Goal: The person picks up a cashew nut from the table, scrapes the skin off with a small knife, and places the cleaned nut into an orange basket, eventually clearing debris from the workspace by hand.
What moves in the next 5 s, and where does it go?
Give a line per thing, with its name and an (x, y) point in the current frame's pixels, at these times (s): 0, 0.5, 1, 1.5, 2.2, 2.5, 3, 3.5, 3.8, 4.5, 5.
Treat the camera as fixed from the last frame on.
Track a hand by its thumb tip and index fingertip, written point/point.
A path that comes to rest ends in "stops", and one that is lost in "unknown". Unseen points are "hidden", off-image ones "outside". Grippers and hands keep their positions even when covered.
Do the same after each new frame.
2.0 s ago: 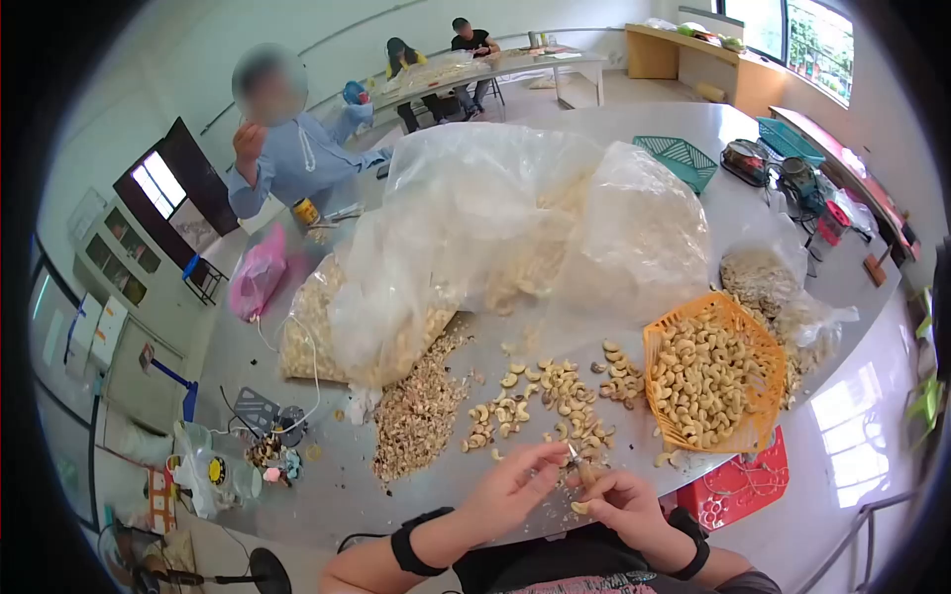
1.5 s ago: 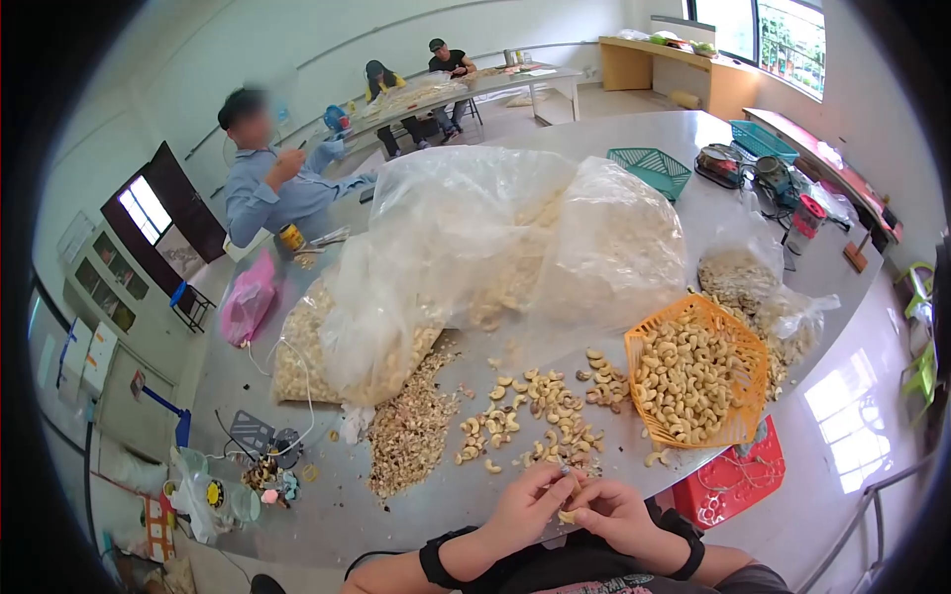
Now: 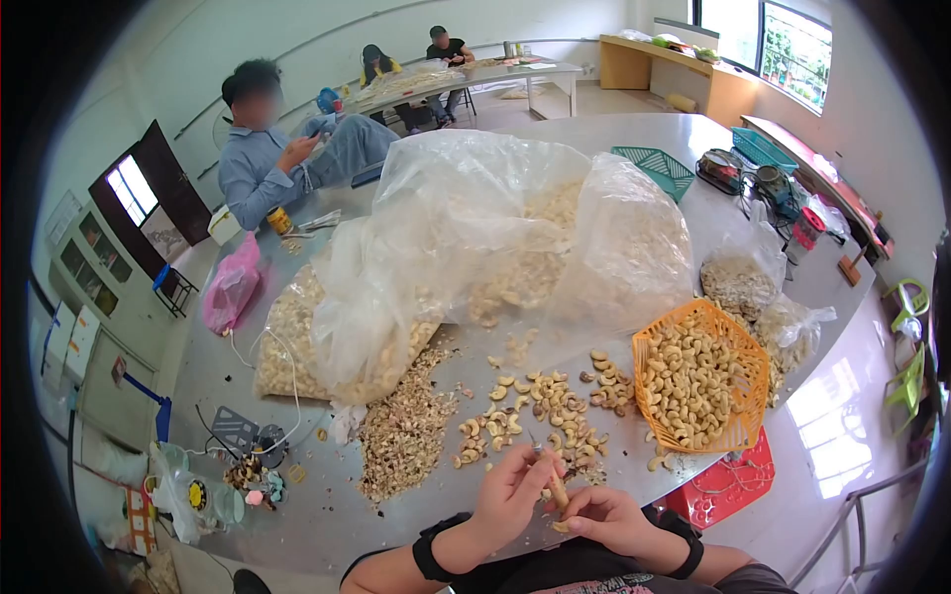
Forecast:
small wooden-handled knife: (551, 477) (550, 474) (552, 474) (552, 474) (557, 479) (569, 501) (573, 504) (575, 500) (565, 486) (583, 490) (552, 483)
pale cashew nut: (560, 526) (562, 525) (562, 525) (563, 526) (587, 497) (592, 493) (595, 488) (597, 489) (598, 485) (599, 478) (675, 431)
left hand: (545, 465)/(555, 458) (544, 464)/(554, 457) (544, 462)/(555, 457) (544, 463)/(555, 456) (557, 491)/(564, 462) (563, 509)/(575, 481) (570, 513)/(576, 480) (572, 506)/(581, 479) (562, 496)/(569, 469) (579, 503)/(586, 467) (553, 485)/(564, 461)

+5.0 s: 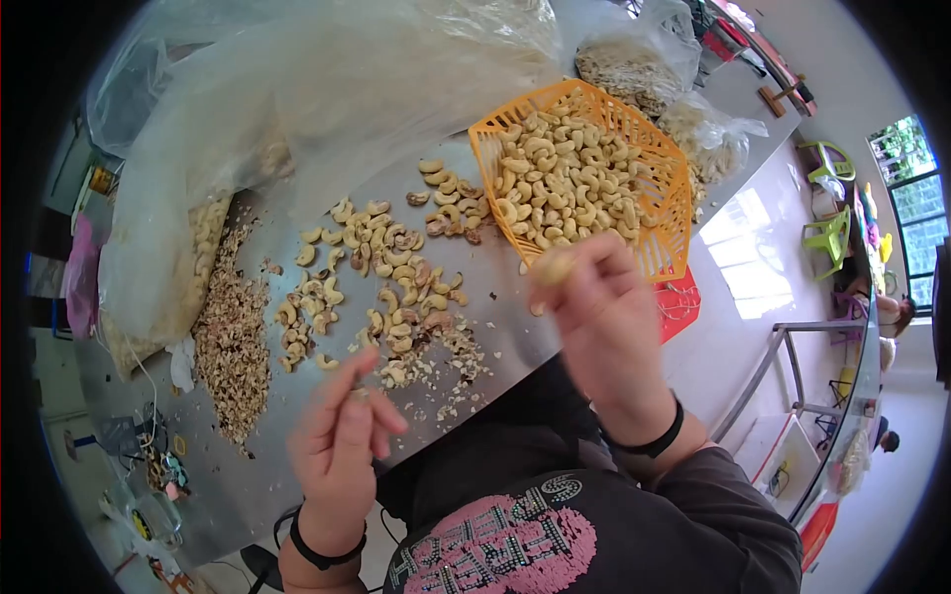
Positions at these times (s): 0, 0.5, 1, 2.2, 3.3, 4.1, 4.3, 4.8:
small wooden-handled knife: (358, 395) (264, 327) hidden hidden hidden hidden hidden hidden
left hand: (359, 400)/(371, 351) (273, 329)/(273, 309) (309, 256)/(288, 233) (311, 277)/(299, 281) unknown
right hand: (567, 277)/(563, 262) (485, 376)/(484, 340) (474, 411)/(467, 389) (460, 396)/(455, 379) stops

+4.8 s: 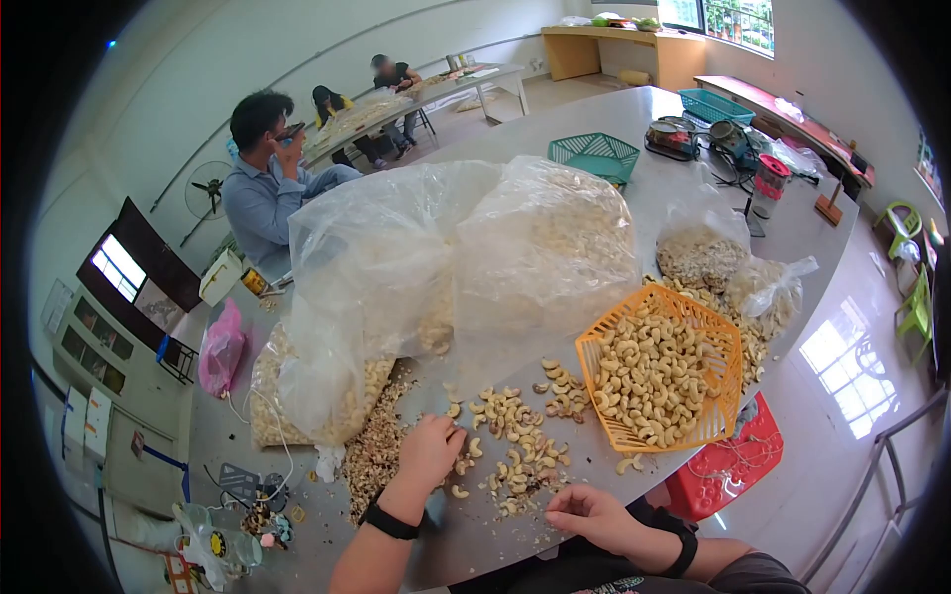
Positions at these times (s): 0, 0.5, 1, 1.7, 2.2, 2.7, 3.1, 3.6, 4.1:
small wooden-handled knife: hidden (444, 430) (420, 427) (417, 454) (419, 460) (424, 470) (419, 470) (425, 469) (430, 471)
small dark cashew piece: hidden hidden hidden (446, 432) (441, 444) (452, 461) (454, 467) (456, 465) (461, 470)
left hand: (464, 433)/(452, 434) (457, 430)/(447, 430) (438, 425)/(429, 423) (434, 435)/(440, 428) (429, 446)/(438, 437) (441, 467)/(448, 451) (452, 478)/(447, 458) (458, 474)/(454, 458) (463, 479)/(459, 463)

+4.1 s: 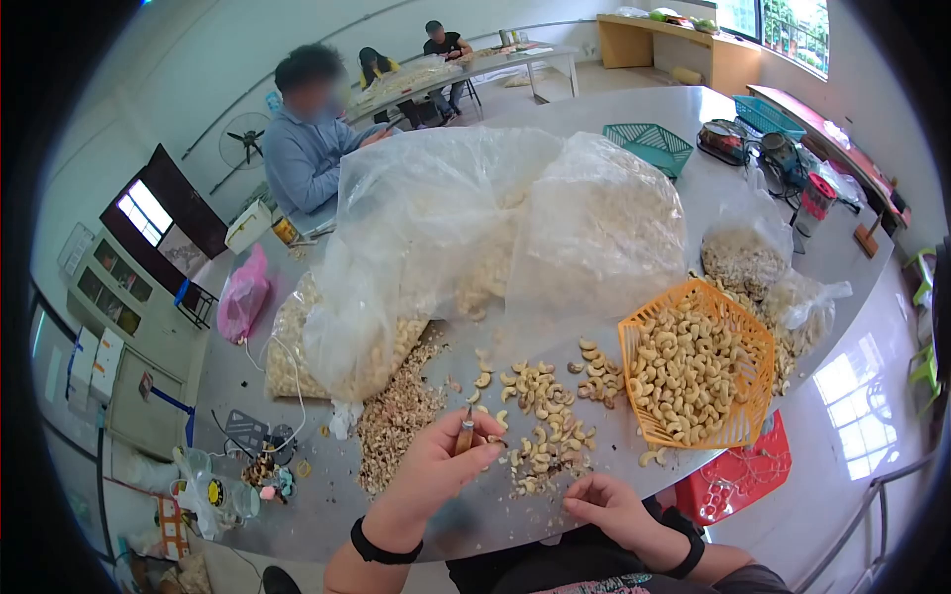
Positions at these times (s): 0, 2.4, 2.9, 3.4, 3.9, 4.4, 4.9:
small wooden-handled knife: (464, 440) (466, 441) (467, 440) (449, 451) (383, 468) (330, 475) (297, 483)
small dark cashew piece: (496, 441) (498, 445) (498, 444) (477, 453) (406, 459) (339, 453) hidden
left hand: (497, 451)/(496, 434) (496, 453)/(497, 434) (497, 451)/(498, 435) (479, 460)/(478, 450) (394, 450)/(400, 454) (331, 449)/(335, 453) (299, 456)/(298, 458)

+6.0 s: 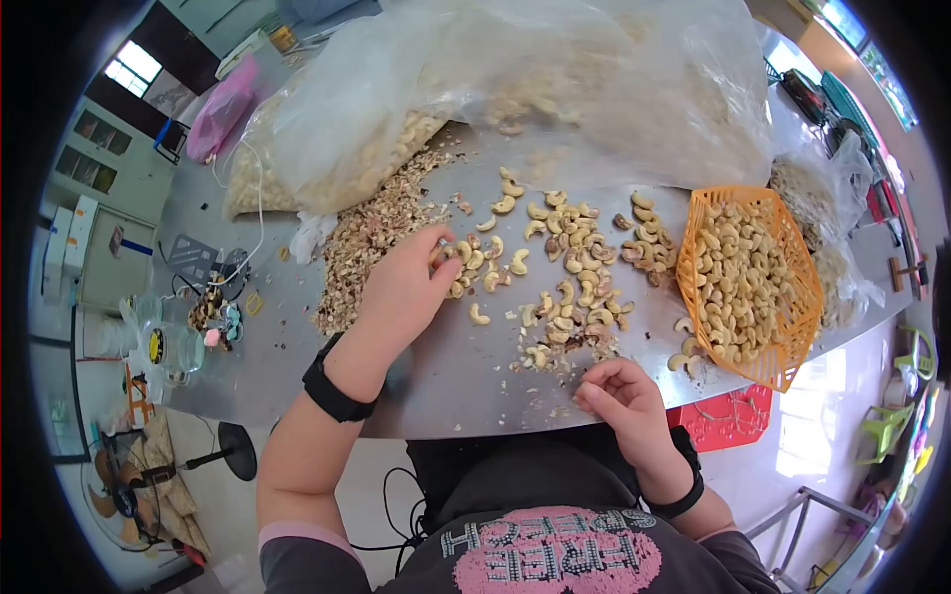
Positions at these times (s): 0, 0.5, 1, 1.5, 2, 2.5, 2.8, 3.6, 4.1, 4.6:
small wooden-handled knife: (441, 254) (500, 253) (510, 256) (536, 336) (558, 391) (590, 411) (591, 416) (578, 405) stops
cashew nut with skin patches: (519, 263) (519, 263) (518, 262) (564, 351) (582, 408) (607, 399) (609, 401) (601, 399) stops
left hand: (451, 264)/(446, 243) (517, 270)/(509, 243) (527, 277)/(514, 250) (562, 368)/(558, 333) (574, 419)/(591, 393) (580, 425)/(612, 377) (581, 430)/(613, 377) (573, 417)/(600, 373) (572, 421)/(605, 382) (570, 425)/(605, 383)
right hand: (587, 391)/(589, 379) (591, 389)/(590, 379) (593, 390)/(592, 379) (587, 399)/(586, 382) (603, 420)/(595, 408) (612, 417)/(617, 401) (608, 422)/(616, 404) (601, 419)/(610, 404) (594, 424)/(608, 410) (592, 421)/(606, 408)

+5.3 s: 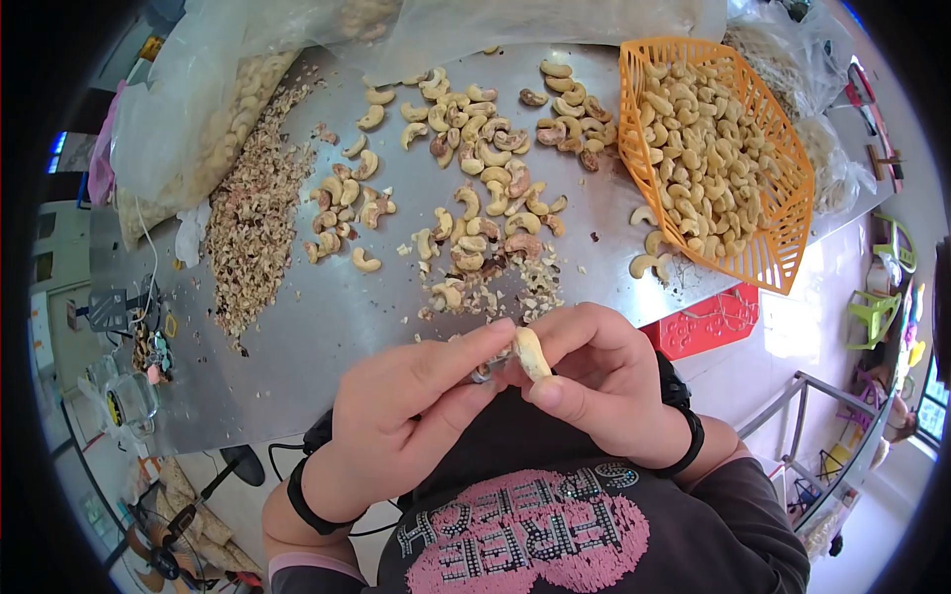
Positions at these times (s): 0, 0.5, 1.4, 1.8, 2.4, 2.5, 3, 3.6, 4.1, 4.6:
cashew nut with skin patches: (530, 355) (529, 362) (528, 364) (527, 354) (535, 361) (534, 362) (531, 372) (534, 370) (529, 383) (522, 383)
left hand: (478, 388)/(505, 322) (490, 388)/(518, 327) (485, 382)/(514, 323) (475, 381)/(498, 320) (491, 396)/(517, 331) (490, 401)/(518, 334) (491, 400)/(526, 349) (490, 401)/(514, 329) (486, 407)/(524, 351) (489, 400)/(513, 331)
right hand: (539, 397)/(537, 369) (531, 402)/(528, 368) (527, 405)/(525, 368) (542, 394)/(535, 368) (565, 346)/(549, 353) (564, 345)/(545, 348) (552, 353)/(540, 357) (558, 348)/(531, 354) (553, 359)/(523, 361) (539, 364)/(517, 360)

